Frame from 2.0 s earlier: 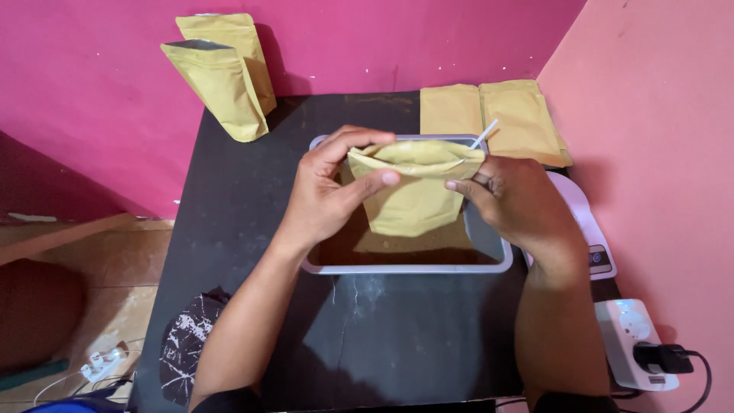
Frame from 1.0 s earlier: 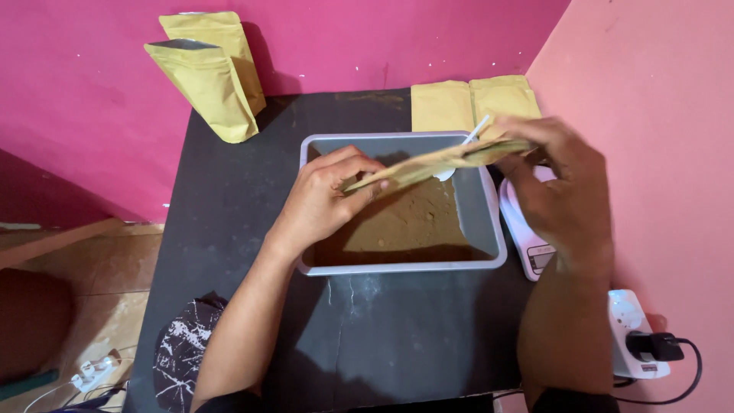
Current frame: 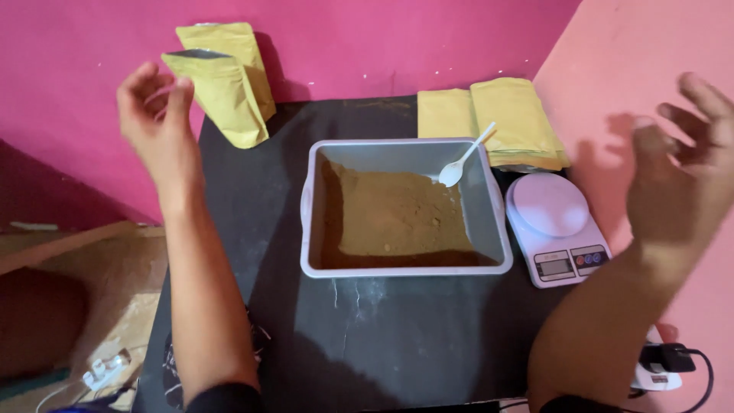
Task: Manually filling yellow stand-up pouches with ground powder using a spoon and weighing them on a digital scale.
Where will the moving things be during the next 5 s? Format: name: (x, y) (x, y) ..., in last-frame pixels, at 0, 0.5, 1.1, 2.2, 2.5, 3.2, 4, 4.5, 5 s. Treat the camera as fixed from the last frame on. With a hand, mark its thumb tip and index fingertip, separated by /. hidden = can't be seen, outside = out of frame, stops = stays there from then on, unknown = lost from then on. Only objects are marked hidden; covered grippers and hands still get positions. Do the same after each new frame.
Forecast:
yellow stand-up pouch: (225, 98) (232, 98) (322, 185) (470, 172) (484, 162) (495, 167) (483, 182) (457, 178) (439, 166)
left hand: (186, 80)/(159, 66) (203, 76)/(201, 74) (296, 157)/(292, 150) (411, 205)/(393, 142) (392, 181)/(377, 127) (318, 187)/(317, 143) (320, 195)/(318, 143) (367, 182)/(387, 145) (365, 172)/(374, 166)
right hand: (649, 122)/(688, 85) (629, 132)/(680, 95) (418, 294)/(415, 156) (518, 155)/(539, 120) (529, 147)/(554, 113) (531, 155)/(564, 106) (518, 170)/(552, 119) (498, 173)/(532, 122) (464, 200)/(565, 115)

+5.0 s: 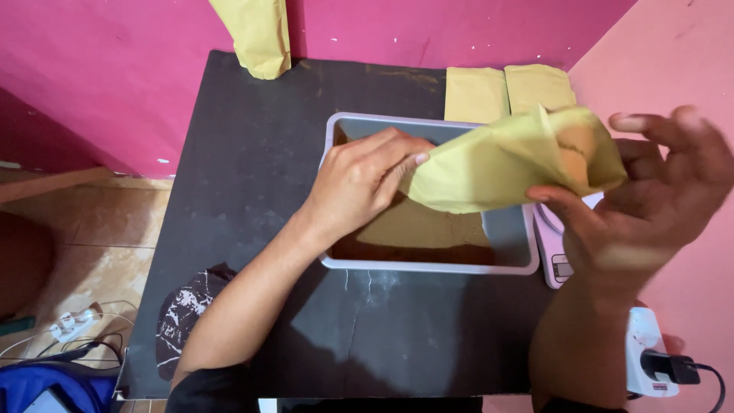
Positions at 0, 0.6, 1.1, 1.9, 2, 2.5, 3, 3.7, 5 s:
yellow stand-up pouch: (510, 161) (503, 122) (510, 134) (490, 129) (487, 124) (461, 140) (459, 135) (436, 102) (320, 116)
white plastic spoon: (548, 125) (548, 125) (548, 125) (548, 125) (548, 125) (548, 125) (548, 125) (548, 125) (490, 150)
left hand: (420, 156)/(429, 151) (399, 138)/(405, 132) (405, 142)/(410, 138) (398, 140)/(399, 134) (393, 133)/(392, 129) (404, 139)/(406, 130) (396, 133)/(397, 126) (343, 114)/(334, 59) (346, 142)/(361, 64)
right hand: (530, 201)/(686, 121) (525, 169)/(541, 155) (530, 165)/(541, 165) (511, 162)/(516, 164) (512, 162)/(516, 162) (491, 165)/(504, 183) (497, 160)/(501, 163) (501, 148)/(501, 156) (504, 122)/(510, 115)

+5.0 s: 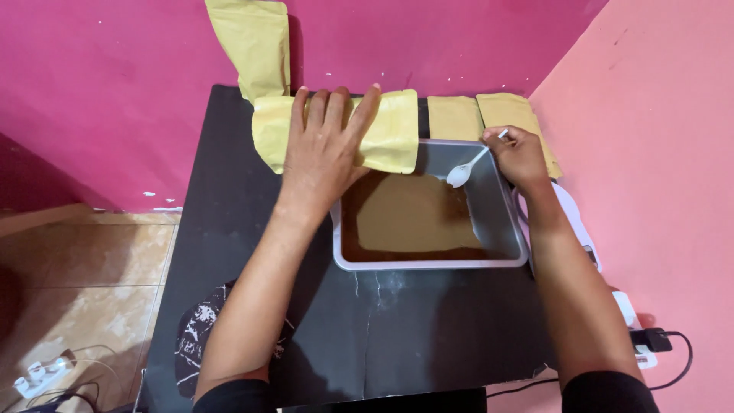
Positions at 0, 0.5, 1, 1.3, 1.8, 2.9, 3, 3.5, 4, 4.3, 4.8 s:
yellow stand-up pouch: (335, 133) (333, 132) (342, 132) (348, 123) (363, 128) (322, 148) (328, 143) (324, 146) (424, 99) (512, 105) (501, 122)
white plastic spoon: (475, 161) (473, 173) (482, 184) (488, 185) (480, 188) (459, 183) (456, 189) (447, 206) (440, 202) stops
left hand: (355, 156)/(374, 88) (345, 147)/(356, 96) (357, 149)/(362, 94) (362, 159)/(367, 89) (378, 159)/(383, 88) (336, 169)/(338, 110) (339, 168)/(341, 109) (341, 169)/(336, 115) (399, 117)/(443, 78) (464, 88)/(522, 75) (273, 12)/outside
right hand: (484, 138)/(487, 132) (473, 166)/(470, 156) (469, 179)/(464, 170) (472, 178)/(463, 175) (476, 179)/(465, 177) (460, 187)/(449, 181) (457, 190)/(446, 183) (453, 205)/(441, 197) (452, 206)/(433, 203) (451, 205)/(432, 202) (454, 199)/(435, 198)

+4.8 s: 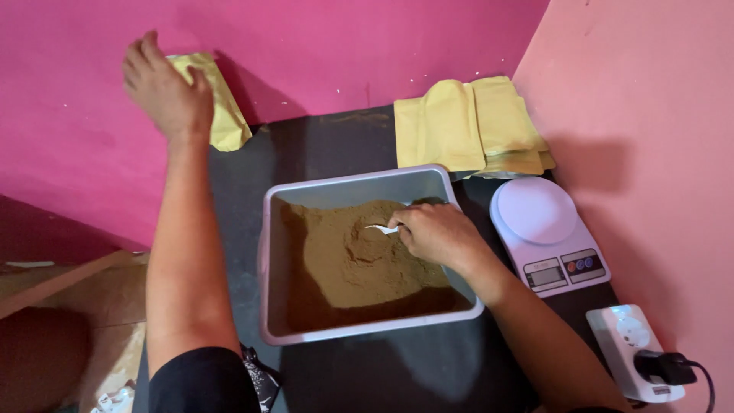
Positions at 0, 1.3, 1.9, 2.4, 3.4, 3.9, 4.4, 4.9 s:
yellow stand-up pouch: (218, 101) (186, 104) outside (355, 375) (386, 278) (313, 241) (289, 235) (278, 210)
white plastic spoon: (388, 229) (391, 229) (425, 248) (436, 248) stops
left hand: (191, 68)/(160, 31) (106, 76)/(117, 72) outside (322, 385)/(329, 379) (323, 377)/(365, 258) (265, 287)/(287, 219) (257, 249)/(313, 208) (239, 235)/(336, 197)
right hand: (406, 227)/(391, 226) (408, 226)/(393, 221) (409, 287)/(400, 262) outside (460, 273)/(468, 274) (459, 231)/(461, 199) (455, 237)/(456, 207) (455, 239)/(453, 213)

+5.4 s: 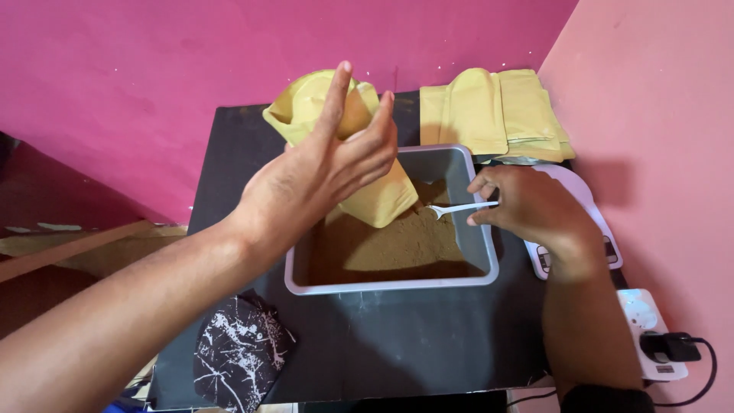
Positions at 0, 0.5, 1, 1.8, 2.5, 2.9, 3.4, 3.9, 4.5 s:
yellow stand-up pouch: (350, 149) (384, 151) (377, 144) (325, 146) (201, 142) (225, 151) (237, 160) (256, 163) (256, 150)
white plastic spoon: (461, 208) (460, 204) (452, 201) (444, 176) (439, 179) (437, 179) (424, 184) (414, 177) (413, 176)
left hand: (325, 147)/(391, 127) (365, 158)/(432, 134) (356, 155)/(446, 153) (268, 174)/(298, 101) (274, 175)/(201, 153) (278, 186)/(209, 162) (285, 201)/(222, 170) (290, 206)/(231, 163) (295, 187)/(232, 153)
right hand: (474, 222)/(473, 195) (476, 202)/(471, 203) (460, 198)/(456, 194) (457, 171)/(449, 173) (453, 178)/(441, 169) (453, 180)/(441, 170) (441, 177)/(435, 165) (421, 165)/(413, 151) (412, 173)/(411, 161)

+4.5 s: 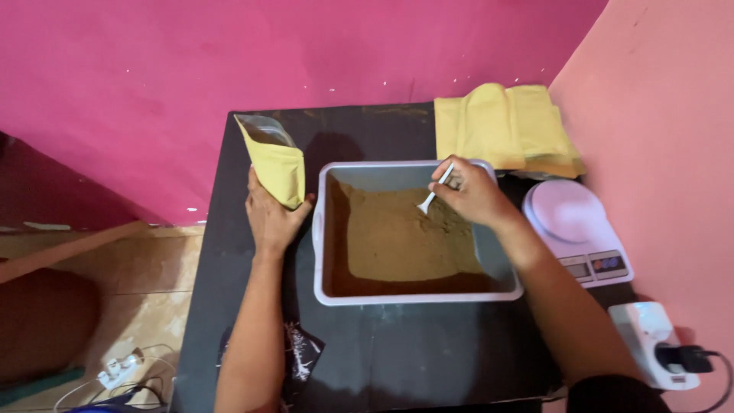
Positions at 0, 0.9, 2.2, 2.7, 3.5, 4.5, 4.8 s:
yellow stand-up pouch: (275, 162) (279, 171) (325, 113) stops
white plastic spoon: (434, 193) (437, 176) (430, 188) (435, 180) (428, 191) (427, 188) (434, 182)
left hand: (313, 200)/(251, 165) (316, 216)/(263, 155) (328, 161)/(283, 113) stops
right hand: (432, 190)/(431, 177) (444, 167)/(448, 156) (438, 179)/(434, 170) (443, 170)/(443, 164) (433, 177)/(436, 180) (434, 171)/(438, 172) (438, 168)/(441, 169)

